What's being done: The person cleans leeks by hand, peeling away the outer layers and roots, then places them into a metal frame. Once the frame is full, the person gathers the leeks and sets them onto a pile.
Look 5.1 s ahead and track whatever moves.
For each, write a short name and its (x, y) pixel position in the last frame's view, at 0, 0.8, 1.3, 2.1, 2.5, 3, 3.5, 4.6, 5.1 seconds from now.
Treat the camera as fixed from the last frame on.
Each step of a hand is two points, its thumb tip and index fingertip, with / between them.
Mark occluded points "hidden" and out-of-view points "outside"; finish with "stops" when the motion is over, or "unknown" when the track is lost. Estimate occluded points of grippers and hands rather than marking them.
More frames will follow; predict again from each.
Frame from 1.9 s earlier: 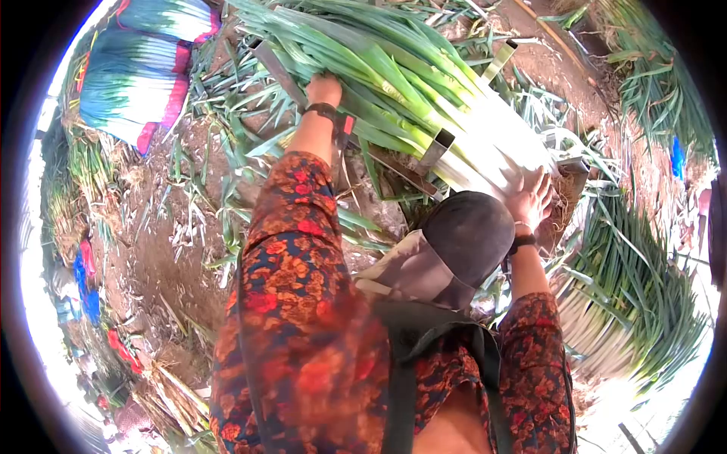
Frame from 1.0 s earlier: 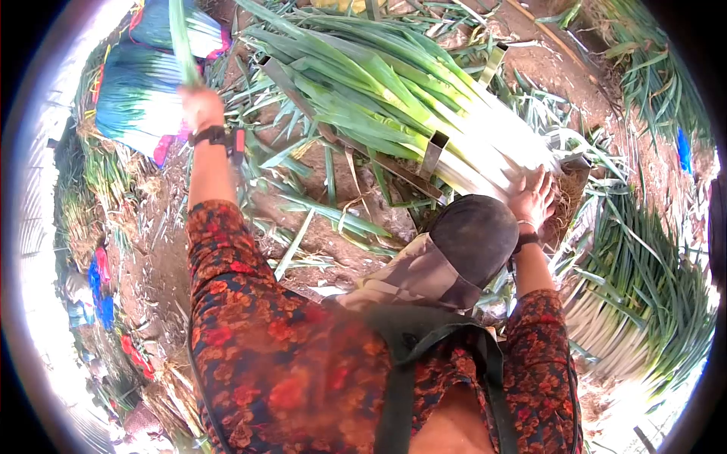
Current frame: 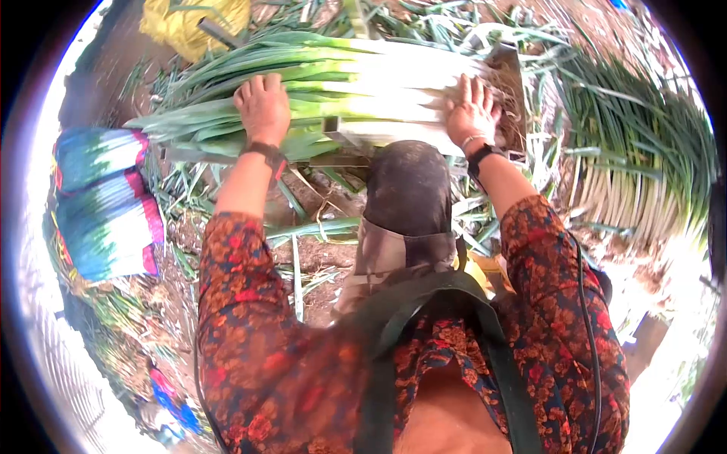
pair of leeks with bushy roots: hidden hidden hidden (627, 195) (618, 191) (581, 198) (603, 214) (454, 103) (442, 125)
left hand: (284, 90)/(281, 83) (347, 114)/(348, 106) (343, 104)/(338, 90) (578, 190)/(578, 182) (572, 178)/(568, 174) (571, 159)/(569, 157) (609, 140)/(617, 186) (241, 8)/(260, 9) (350, 67)/(326, 37)
right hand: (451, 101)/(467, 75) (457, 118)/(463, 112) (458, 116)/(462, 109) (619, 213)/(620, 215) (604, 206)/(608, 217) (549, 206)/(540, 207) (600, 271)/(581, 261) (561, 259)/(562, 227) (565, 229)/(550, 216)

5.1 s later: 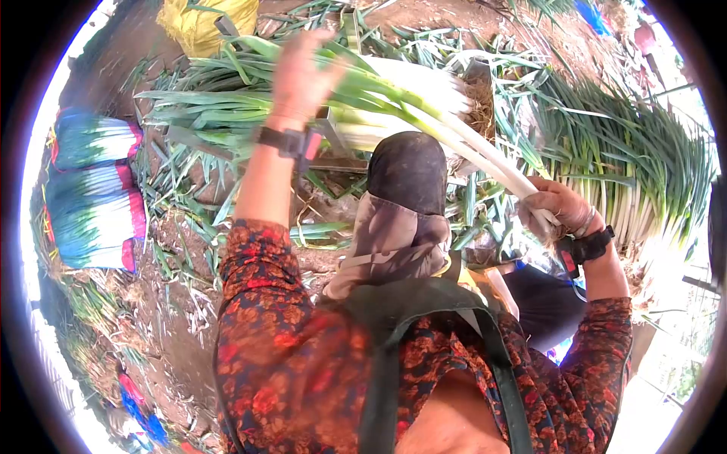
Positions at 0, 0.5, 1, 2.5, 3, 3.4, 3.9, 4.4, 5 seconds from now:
pair of leeks with bushy roots: (418, 116) (434, 96) (340, 63) hidden hidden hidden hidden hidden hidden
pair of long leeks, one curved: hidden hidden hidden (614, 193) (598, 180) (630, 171) (650, 182) (648, 151) (633, 137)
left hand: (346, 61)/(331, 36) (403, 91)/(432, 75) (299, 70)/(323, 43) (553, 157)/(557, 155) (555, 176)/(553, 175) (534, 165)/(529, 168) (570, 117)/(569, 125) (558, 98)/(562, 84) (539, 88)/(539, 77)
right hand: (530, 198)/(517, 193) (541, 216)/(532, 199) (434, 109)/(432, 81) (524, 209)/(525, 208) (573, 232)/(584, 225) (542, 210)/(536, 213) (550, 255)/(543, 238) (556, 226)/(554, 221) (557, 227)/(565, 217)

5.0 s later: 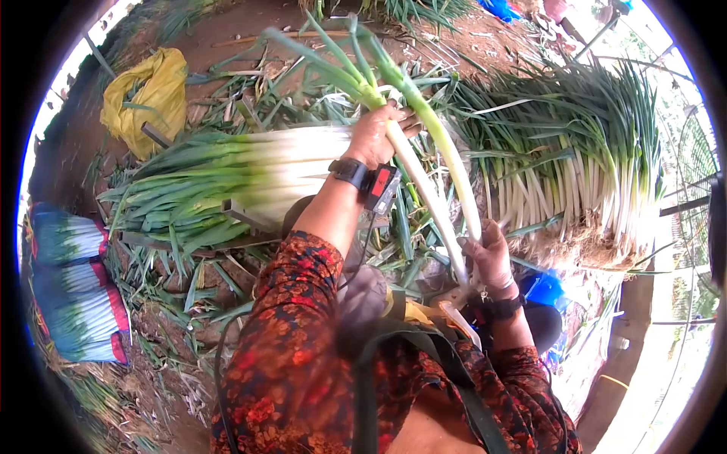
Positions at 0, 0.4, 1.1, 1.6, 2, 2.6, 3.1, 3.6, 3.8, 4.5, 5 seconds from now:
pair of long leeks, one curved: (416, 129) (430, 130) (393, 169) (301, 152) (242, 195) (207, 216) (182, 211) (207, 198) (202, 197) (202, 197) hidden
left hand: (401, 111)/(406, 99) (402, 106)/(402, 106) (417, 120)/(412, 120) (322, 91)/(319, 88) (195, 184)/(203, 181) (198, 201)/(207, 193) (99, 221)/(110, 203) (113, 223)/(112, 236) (141, 270)/(152, 264) (167, 197)/(169, 198) (215, 249)/(215, 253)
right hand: (466, 238)/(473, 224) (494, 238)/(506, 222) (447, 271)/(460, 255) (417, 227)/(424, 207) (347, 186)/(348, 170) (356, 193)/(355, 171) (355, 192)/(344, 171) (370, 181)/(355, 167) (359, 187)/(355, 169) (354, 189)/(347, 167) (361, 179)/(360, 170)

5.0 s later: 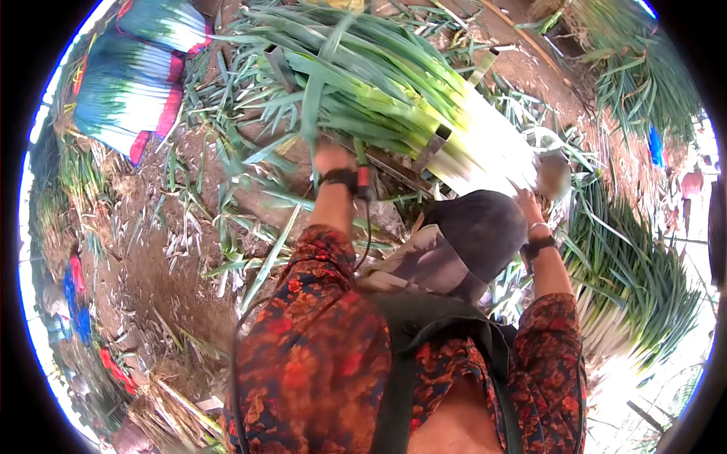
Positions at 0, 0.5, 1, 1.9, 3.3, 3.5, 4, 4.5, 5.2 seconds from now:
left hand: (344, 139)/(338, 142) (303, 177)/(301, 183) (340, 72)/(325, 56) (440, 107)/(453, 97) (400, 123)/(419, 116) (410, 126)/(427, 122) (406, 124)/(414, 121) (408, 60)/(407, 56) (499, 70)/(494, 58)
right hand: (515, 201)/(518, 193) (512, 200)/(518, 192) (503, 202)/(514, 183) (505, 201)/(513, 180) (509, 202)/(517, 200) (509, 212)/(515, 203) (504, 202)/(506, 199) (564, 279)/(565, 278) (596, 346)/(596, 351)

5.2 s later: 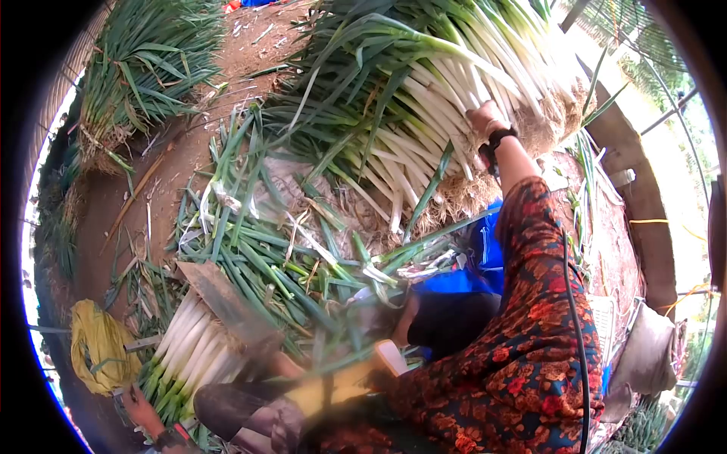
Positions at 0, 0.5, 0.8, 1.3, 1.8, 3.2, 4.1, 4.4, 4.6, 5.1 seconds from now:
thick single leek: (454, 51) (349, 259) (290, 374) (291, 365) (264, 379) (147, 418) (151, 346) (160, 337) (170, 324) (169, 333)
slender single leek: (449, 79) (389, 176) (323, 279) (319, 310) (307, 318) stops
thin leeks: hidden (391, 176) (344, 241) (341, 275) (357, 278) stops
left hand: (133, 388)/(128, 384) (230, 333)/(225, 322) (315, 303)/(340, 302) (314, 318)/(325, 314) (289, 306)/(296, 303) (132, 452)/(147, 448) (154, 359)/(149, 347) (157, 355)/(155, 349) (159, 351)/(155, 347) (163, 365)/(159, 349)
right hand: (466, 118)/(476, 113) (379, 263)/(379, 266) (336, 363)/(335, 365) (355, 320)/(359, 302) (356, 367)/(363, 358) (176, 403)/(166, 393) (188, 290)/(192, 288) (194, 294)/(198, 291) (185, 304)/(187, 300) (366, 287)/(369, 280)

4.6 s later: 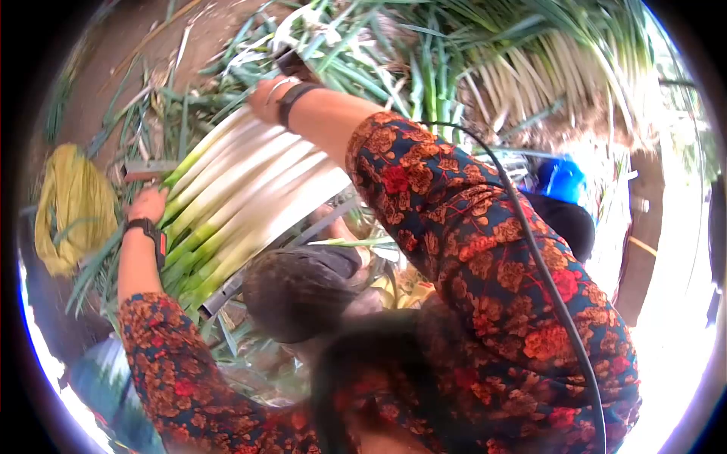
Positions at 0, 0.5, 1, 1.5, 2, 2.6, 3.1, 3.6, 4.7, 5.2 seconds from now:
thick single leek: (208, 143) (268, 123) (268, 123) (268, 123) (268, 123) hidden hidden hidden hidden hidden
slender single leek: (430, 170) (430, 170) (423, 148) (434, 140) (489, 128) (226, 219) (179, 289) (174, 181) (154, 201) (164, 191)
left hand: (164, 191)/(157, 187) (338, 140)/(329, 109) (428, 110)/(419, 103) (413, 112)/(407, 108) (470, 120)/(458, 129) (129, 232)/(154, 195) (196, 270)/(173, 257) (160, 204)/(152, 195) (135, 289)/(113, 281) (97, 242)/(87, 232)
right hand: (266, 108)/(263, 106) (466, 166)/(469, 162) (400, 189)/(400, 192) (427, 180)/(426, 183) (524, 231)/(496, 219) (445, 244)/(437, 219) (333, 234)/(308, 216) (251, 112)/(254, 101) stops

